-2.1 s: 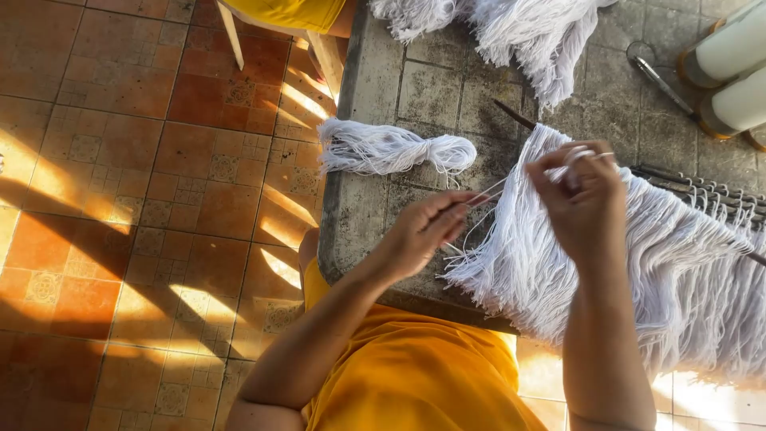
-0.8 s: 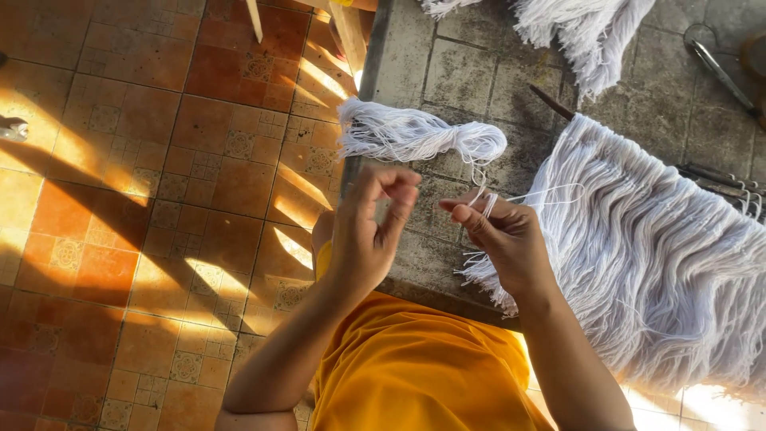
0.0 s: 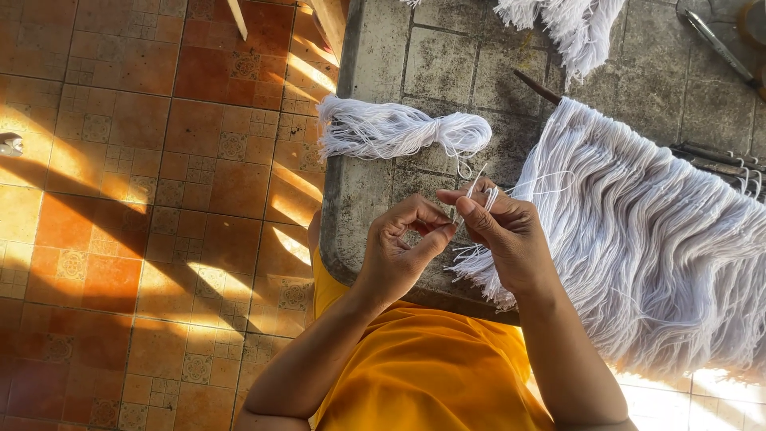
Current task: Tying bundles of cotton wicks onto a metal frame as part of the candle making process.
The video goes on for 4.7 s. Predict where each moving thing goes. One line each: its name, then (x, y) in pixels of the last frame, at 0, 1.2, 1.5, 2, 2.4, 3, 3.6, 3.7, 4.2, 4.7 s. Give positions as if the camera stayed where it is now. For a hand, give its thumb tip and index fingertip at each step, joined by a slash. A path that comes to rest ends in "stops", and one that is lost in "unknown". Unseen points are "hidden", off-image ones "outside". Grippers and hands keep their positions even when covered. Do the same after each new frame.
white cotton wick strands: (476, 199) (488, 204) (512, 184) (464, 203) (466, 186) (461, 206) (475, 224) (479, 212) (497, 208) (505, 206)
left hand: (455, 227)/(450, 228) (450, 241)/(466, 221) (382, 210)/(388, 205) (436, 208)/(442, 204) (432, 232)/(408, 212) (459, 243)/(464, 250) (462, 219)/(472, 195) (487, 258)/(494, 249) (462, 207)/(465, 204) (484, 225)/(491, 212)
right hand: (458, 206)/(446, 198) (453, 211)/(454, 208) (614, 156)/(616, 157) (439, 217)/(449, 213) (456, 191)/(454, 189) (439, 212)/(435, 207) (473, 220)/(479, 212) (477, 203)/(484, 199) (474, 223)/(482, 217) (497, 214)/(493, 218)

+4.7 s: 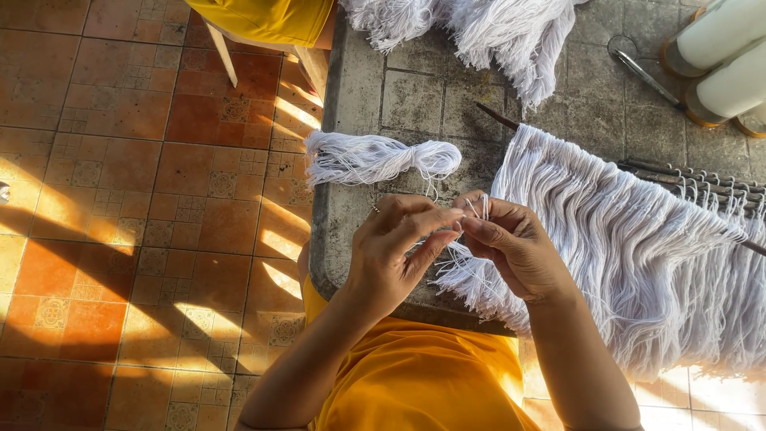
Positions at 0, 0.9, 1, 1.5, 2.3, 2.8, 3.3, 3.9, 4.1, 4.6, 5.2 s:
white cotton wick strands: (469, 213) (449, 217) (450, 215) (453, 213) (487, 218) (475, 190) (473, 169) (540, 360) (461, 193) (469, 193) (506, 190)
white cotton wick strand: hidden hidden hidden hidden hidden hidden hidden hidden hidden (434, 194) (468, 224)
left hand: (451, 229)/(454, 216) (412, 205)/(405, 195) (401, 202)/(393, 189) (431, 227)/(435, 210) (479, 235)/(477, 244) (410, 160)/(412, 157) (404, 174)/(412, 168) (402, 175)/(412, 167) (404, 176)/(414, 167) (401, 174)/(414, 168) (454, 207)/(483, 197)
right hand: (465, 222)/(463, 227) (458, 221)/(455, 227) (464, 218)/(461, 225) (430, 234)/(429, 217) (517, 187)/(506, 204) (492, 183)/(486, 188) (443, 178)/(453, 178) (443, 263)/(441, 260) (438, 231)/(443, 220) (451, 207)/(453, 213) (476, 212)/(491, 214)

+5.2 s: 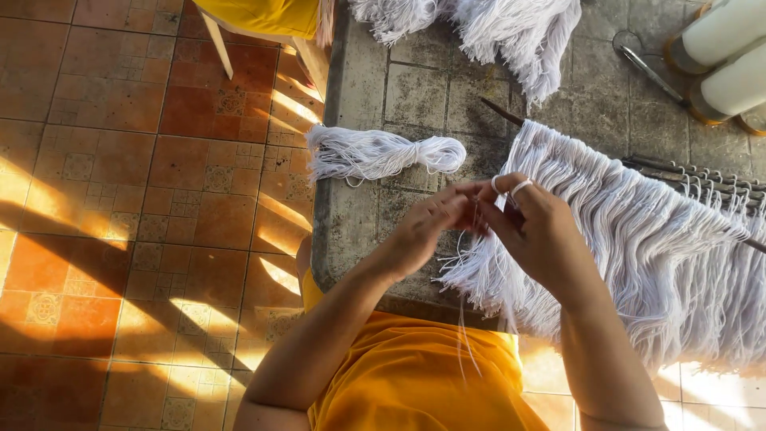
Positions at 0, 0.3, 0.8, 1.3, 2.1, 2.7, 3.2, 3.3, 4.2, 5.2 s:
white cotton wick strands: (515, 187) (576, 166) (595, 172) (444, 208) (462, 235) (494, 214) (479, 229) (478, 229) (521, 193) (502, 225)
white cotton wick strand: (475, 221) (460, 196) (469, 209) (408, 224) (431, 222) (451, 240) (440, 229) (440, 231) (450, 192) (421, 265)
left hand: (462, 203)/(491, 193) (404, 212)/(419, 197) (351, 206)/(348, 200) (385, 231)/(378, 233) (424, 224)/(423, 223) (437, 250)/(434, 245) (433, 232)/(435, 218) (432, 232)/(431, 210) (401, 213)/(399, 216) (447, 234)/(452, 226)
right hand: (484, 209)/(498, 211) (549, 178)/(547, 177) (558, 172)/(574, 188) (413, 233)/(406, 235) (418, 240)/(419, 234) (450, 208)/(445, 212) (442, 243)/(436, 238) (437, 244)/(437, 239) (478, 205)/(512, 232) (454, 243)/(456, 232)

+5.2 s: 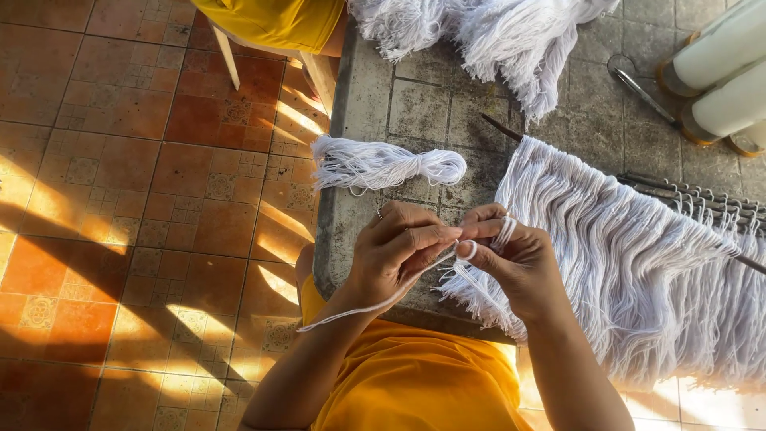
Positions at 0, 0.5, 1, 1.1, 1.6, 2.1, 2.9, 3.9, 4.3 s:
white cotton wick strands: (504, 233) (515, 217) (503, 224) (501, 223) (491, 224) (491, 221) (494, 231) (451, 172) (541, 364)
white cotton wick strand: (425, 271) (467, 231) (467, 226) (467, 224) (451, 230) (459, 234) hidden hidden hidden
left hand: (451, 240)/(457, 232) (476, 272)/(474, 266) (455, 226)/(462, 227) (457, 228)/(457, 228) (428, 217)/(433, 226) (451, 231)/(448, 238) (469, 248)/(461, 247) (413, 183)/(420, 172) (411, 170)/(424, 167)
right hand: (457, 251)/(459, 239) (461, 223)/(471, 218) (466, 233)/(468, 235) (464, 228)/(463, 231) (475, 228)/(460, 238) (444, 244)/(446, 231) (520, 208)/(477, 189) (437, 179)/(439, 176) (468, 252)/(460, 249)

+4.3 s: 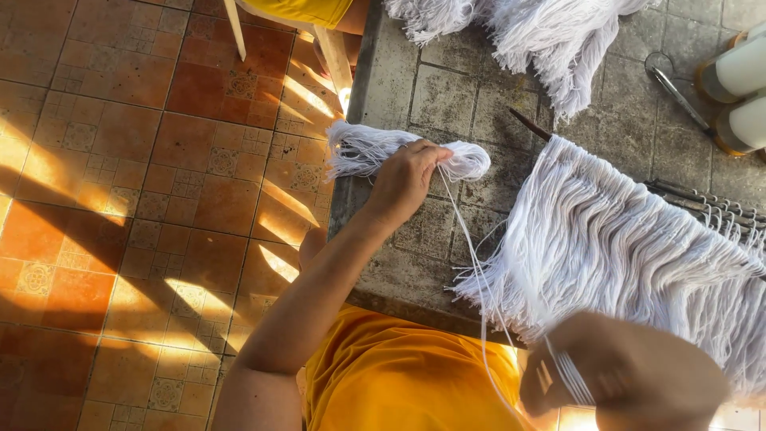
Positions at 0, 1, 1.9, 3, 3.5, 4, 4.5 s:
white cotton wick strands: (572, 377) (570, 190) (606, 166) (580, 199) (424, 125) outside hidden
white cotton wick strand: (476, 269) (486, 226) (480, 200) (464, 214) (364, 130) outside hidden
left hand: (435, 162)/(448, 159) (486, 220)/(503, 221) (456, 244)/(449, 227) (397, 218)/(391, 211) (324, 82)/(331, 54) unknown
right hand: (498, 255)/(490, 251) (513, 202)/(527, 201) (561, 182)/(574, 168) (533, 218)/(562, 230) (375, 140)/(382, 143) outside unknown

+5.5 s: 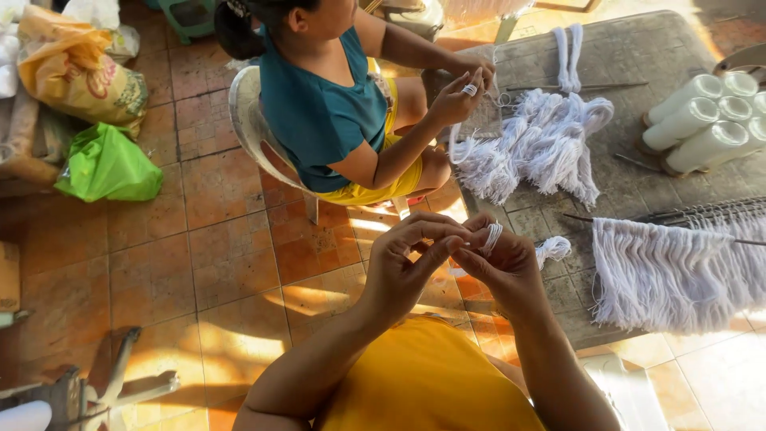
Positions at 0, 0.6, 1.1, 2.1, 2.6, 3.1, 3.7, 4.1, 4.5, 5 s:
white cotton wick strands: (492, 238) (524, 227) (474, 173) (578, 333) (702, 366) outside outside outside outside (758, 224)
white cotton wick strand: (464, 242) (448, 224) (378, 176) (536, 260) (652, 325) (758, 385) (751, 315) (721, 291) (748, 239) (741, 226)
left hand: (458, 238)/(465, 231) (409, 231)/(423, 238) (321, 174)/(323, 184) (447, 190)/(456, 181) (722, 379)/(729, 370) (750, 382)/(738, 365) (756, 323)/outside (721, 270)/(735, 269) (746, 228)/(738, 231) (748, 224)/(745, 225)
right hand: (450, 254)/(451, 251) (468, 214)/(476, 215) (460, 180)/(454, 182) (688, 354)/(660, 372) outside outside (750, 331)/(749, 326) (728, 284)/(731, 289) (741, 245)/(743, 246) (741, 232)/(729, 233)

